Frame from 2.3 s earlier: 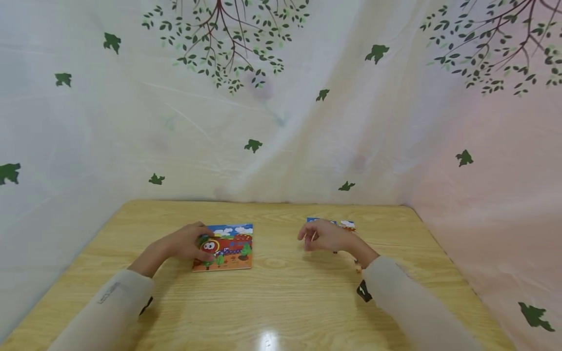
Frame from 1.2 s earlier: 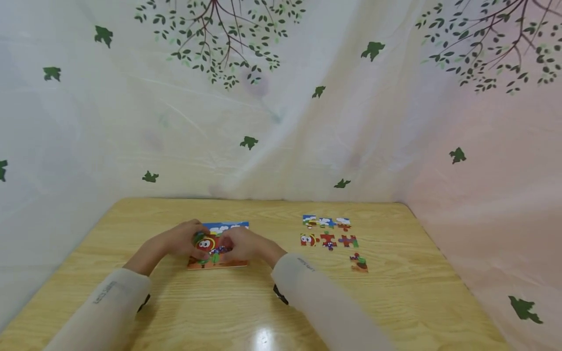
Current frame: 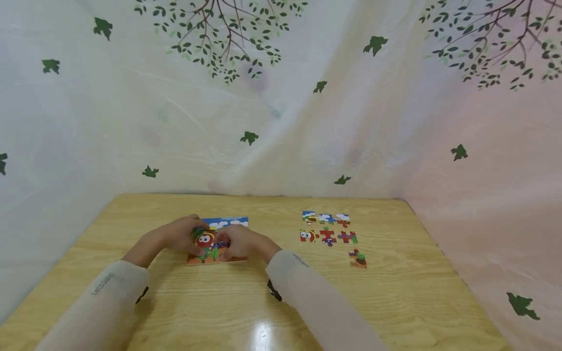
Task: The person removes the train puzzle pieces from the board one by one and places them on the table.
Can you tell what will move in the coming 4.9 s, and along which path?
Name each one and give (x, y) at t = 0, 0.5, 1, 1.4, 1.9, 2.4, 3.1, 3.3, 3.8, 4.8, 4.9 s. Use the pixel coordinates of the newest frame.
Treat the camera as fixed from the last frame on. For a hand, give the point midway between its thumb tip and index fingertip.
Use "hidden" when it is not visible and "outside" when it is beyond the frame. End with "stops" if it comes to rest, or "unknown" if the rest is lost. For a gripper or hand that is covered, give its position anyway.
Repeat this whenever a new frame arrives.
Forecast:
orange puzzle piece with green tab and purple wheels: (217, 253) (217, 252) (224, 250) (241, 246) (270, 244) (294, 246) (321, 258) (325, 259) (331, 260) stops
right hand: (218, 252) (219, 250) (228, 242) (245, 239) (272, 238) (297, 239) (325, 252) (329, 254) (332, 254) (325, 249) (319, 247)

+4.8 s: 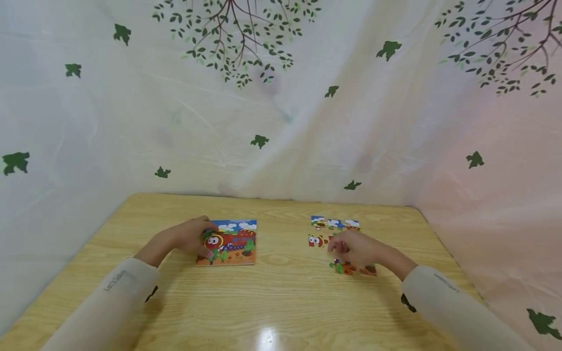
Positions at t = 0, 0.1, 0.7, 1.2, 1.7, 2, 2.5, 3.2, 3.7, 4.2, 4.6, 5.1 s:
corner puzzle piece with green cactus and red top: (206, 259) (206, 259) (206, 259) (206, 259) (206, 259) (211, 256) (211, 256) (211, 254) (220, 251) (244, 247) (270, 241) (303, 246)
right hand: (334, 255) (328, 252) (287, 243) (254, 242) (228, 250) (221, 251) (219, 252) (217, 247) (224, 241) (247, 235) (273, 233) (306, 238)

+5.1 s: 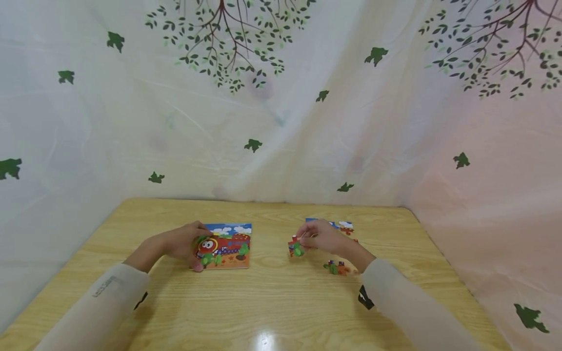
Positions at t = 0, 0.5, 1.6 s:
corner puzzle piece with green cactus and red top: (297, 248) (313, 260) (310, 267)
right hand: (299, 239) (313, 250) (311, 258)

